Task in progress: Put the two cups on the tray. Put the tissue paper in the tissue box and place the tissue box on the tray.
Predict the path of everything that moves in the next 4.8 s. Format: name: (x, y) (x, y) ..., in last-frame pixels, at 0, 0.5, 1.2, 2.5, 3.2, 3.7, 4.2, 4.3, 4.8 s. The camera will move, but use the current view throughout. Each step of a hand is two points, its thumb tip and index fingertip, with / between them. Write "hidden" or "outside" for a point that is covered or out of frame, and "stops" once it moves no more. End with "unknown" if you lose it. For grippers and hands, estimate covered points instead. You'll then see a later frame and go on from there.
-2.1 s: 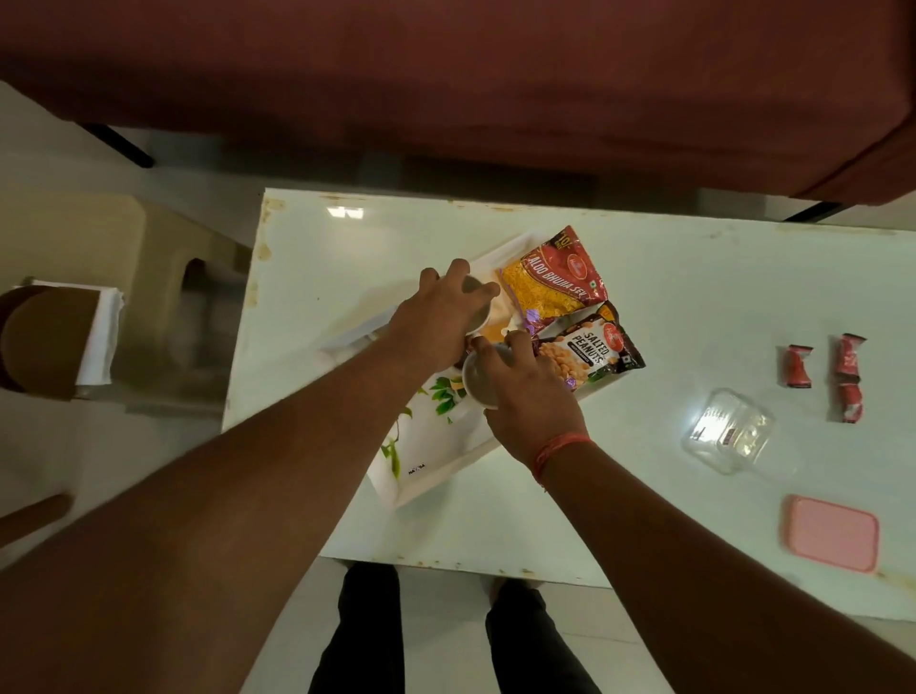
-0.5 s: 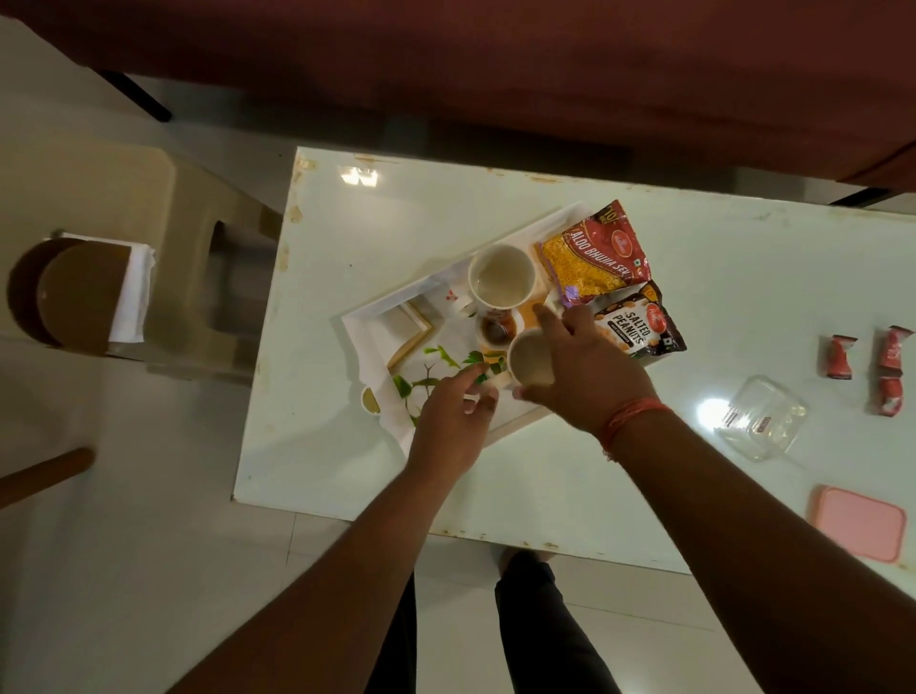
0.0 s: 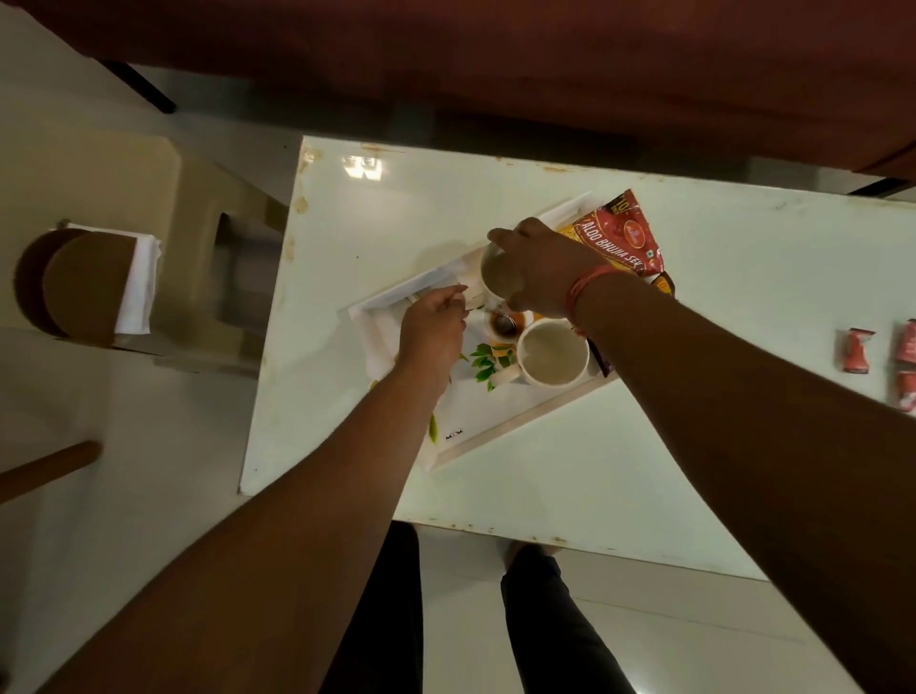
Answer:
brown wooden tissue holder: (74, 286) (74, 286) (40, 254) (315, 345) (421, 357) (420, 365) (417, 346) stops
left hand: (459, 296)/(472, 288) (455, 288)/(461, 285) outside (231, 340)/(280, 324) (379, 352)/(417, 349) (321, 371)/(344, 368) (66, 359)/(79, 355) (34, 343)/(49, 340) (67, 302)/(47, 297)
right hand: (509, 307)/(492, 232) (503, 306)/(492, 241) (99, 307)/(127, 264) (300, 367)/(283, 348) (420, 399)/(411, 370) (424, 394)/(439, 334) (173, 337)/(186, 304) (143, 322)/(155, 302) (142, 297)/(171, 296)

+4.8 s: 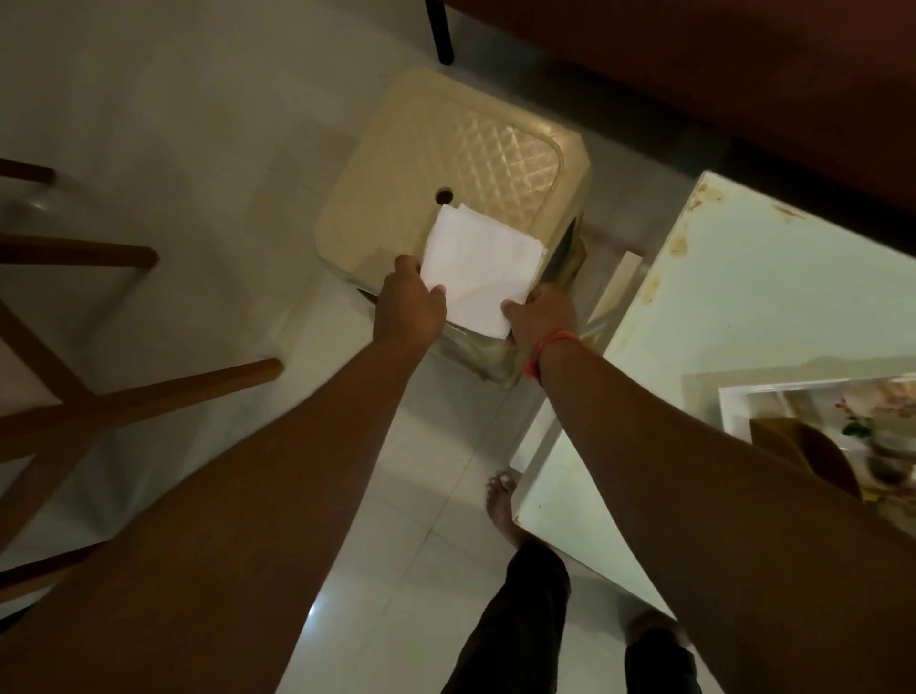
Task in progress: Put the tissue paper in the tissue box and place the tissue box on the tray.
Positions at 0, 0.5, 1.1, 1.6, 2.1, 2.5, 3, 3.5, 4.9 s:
white tissue paper: (481, 269) (591, 433) (870, 580) outside (887, 536) (865, 524) (877, 560) outside (847, 501)
left hand: (440, 282)/(414, 267) (562, 441)/(561, 417) (821, 557)/(817, 545) outside (873, 584)/(861, 553) (860, 569)/(854, 540) (879, 556)/outside outside (860, 446)/(878, 433)
right hand: (504, 298)/(518, 302) (626, 460)/(618, 454) outside/(896, 573) outside (913, 600)/(899, 540) (890, 589)/(876, 530) (865, 638)/(860, 544) (883, 628)/outside (858, 573)/(870, 564)

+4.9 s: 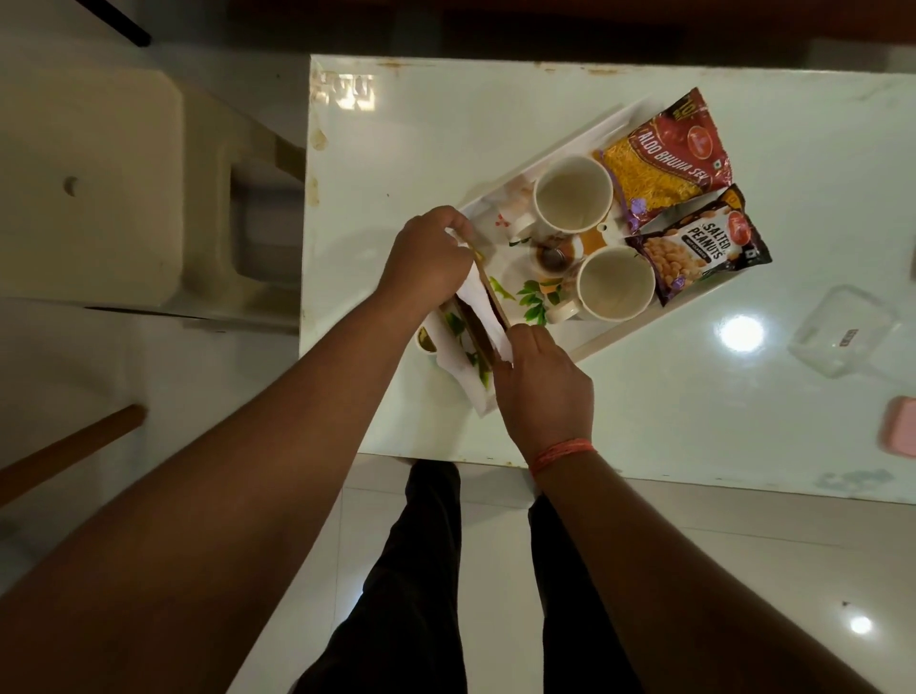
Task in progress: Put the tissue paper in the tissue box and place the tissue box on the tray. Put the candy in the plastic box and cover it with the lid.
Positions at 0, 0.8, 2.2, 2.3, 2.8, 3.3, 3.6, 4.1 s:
white floral mug: (570, 196) (570, 196) (570, 196) (570, 196) (570, 196) (571, 198) (581, 198) (647, 194)
white floral mug: (613, 285) (613, 285) (613, 285) (613, 285) (613, 285) (612, 284) (613, 289) (636, 291)
brown wooden tissue holder: (482, 312) (482, 312) (479, 316) (481, 317) (481, 312) (483, 313) (487, 307) (514, 266)
white tissue paper: (481, 301) (485, 314) (488, 312) (490, 313) (490, 310) (486, 313) (486, 308) (512, 266)
white printed serving tray: (564, 253) (564, 253) (564, 253) (564, 253) (564, 253) (566, 259) (572, 261) (612, 255)
left hand: (453, 251)/(472, 233) (452, 255)/(463, 234) (463, 315)/(484, 318) (458, 318)/(478, 321) (393, 334)/(402, 336) (398, 317)/(424, 317) (400, 303)/(426, 307) (429, 211)/(453, 236)
right hand: (502, 356)/(511, 344) (501, 365)/(516, 361) (489, 364)/(520, 312) (496, 371)/(528, 319) (712, 315)/(705, 318) (738, 129)/(701, 191) (758, 130)/(719, 192) (827, 204)/(761, 244)

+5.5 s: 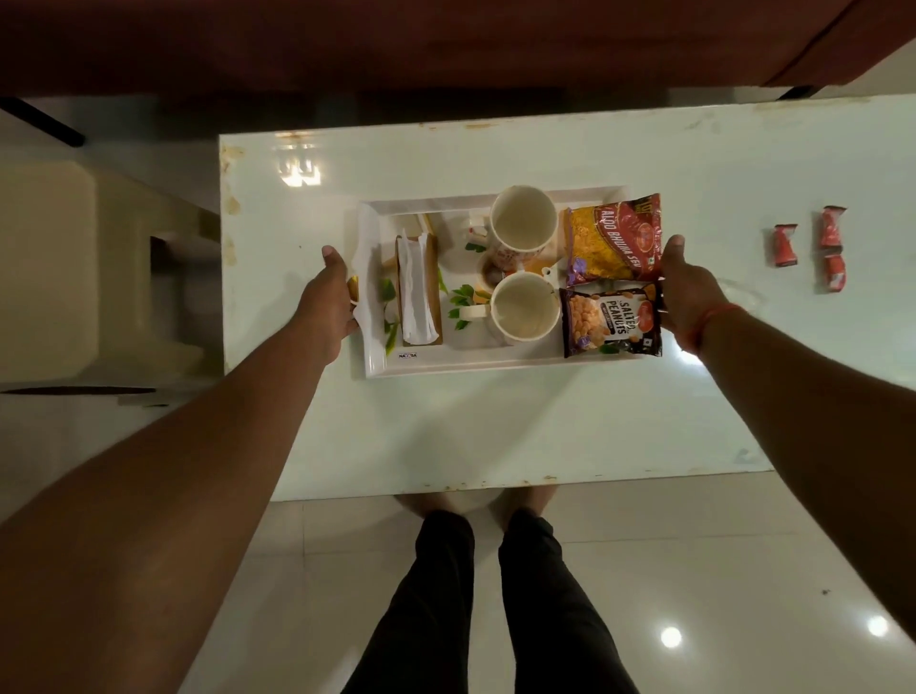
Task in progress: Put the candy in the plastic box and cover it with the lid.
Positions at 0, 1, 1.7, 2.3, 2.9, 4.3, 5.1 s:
clear plastic box: (722, 321) (722, 321) (728, 277) (740, 281) (728, 282) (736, 277) (750, 282)
red wrapped candy: (834, 273) (834, 273) (834, 273) (825, 271) (727, 297) stops
red wrapped candy: (784, 245) (784, 245) (784, 245) (784, 245) (780, 241) (747, 281) (747, 281)
red wrapped candy: (832, 227) (832, 227) (832, 227) (832, 227) (832, 227) (799, 256) (745, 266)
left hand: (329, 249)/(351, 272) (728, 359)/(721, 360) (739, 285)/(728, 249) (734, 292)/(729, 250) (713, 286)/(720, 243) (705, 290)/(710, 247) (708, 328)/(704, 293)
right hand: (671, 236)/(625, 277) (808, 312)/(825, 299) (791, 271)/(786, 245) (846, 270)/(850, 254) (792, 247)/(791, 217) (804, 259)/(813, 227) (797, 432)/(818, 378)

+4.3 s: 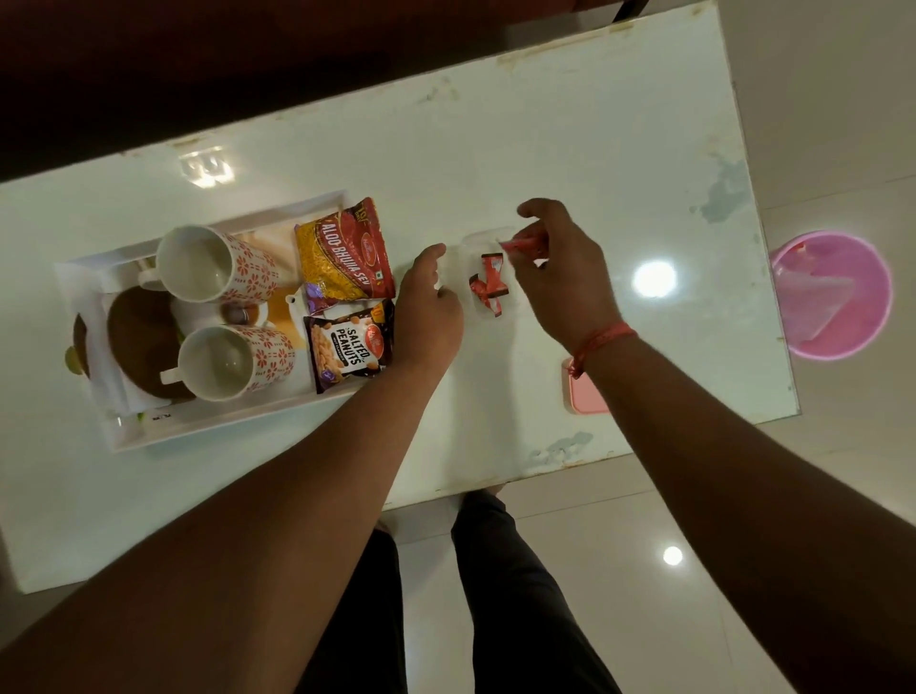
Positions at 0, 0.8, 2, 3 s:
red wrapped candy: (524, 246) (474, 265) hidden hidden
pink plastic lid: (585, 389) (602, 410) (498, 301) (493, 293)
left hand: (440, 298)/(444, 246) (443, 343)/(443, 301) (459, 269)/(454, 263) (470, 260)/(454, 270)
right hand: (517, 254)/(521, 214) (580, 428)/(596, 366) (533, 262)/(527, 250) (532, 255)/(519, 238)

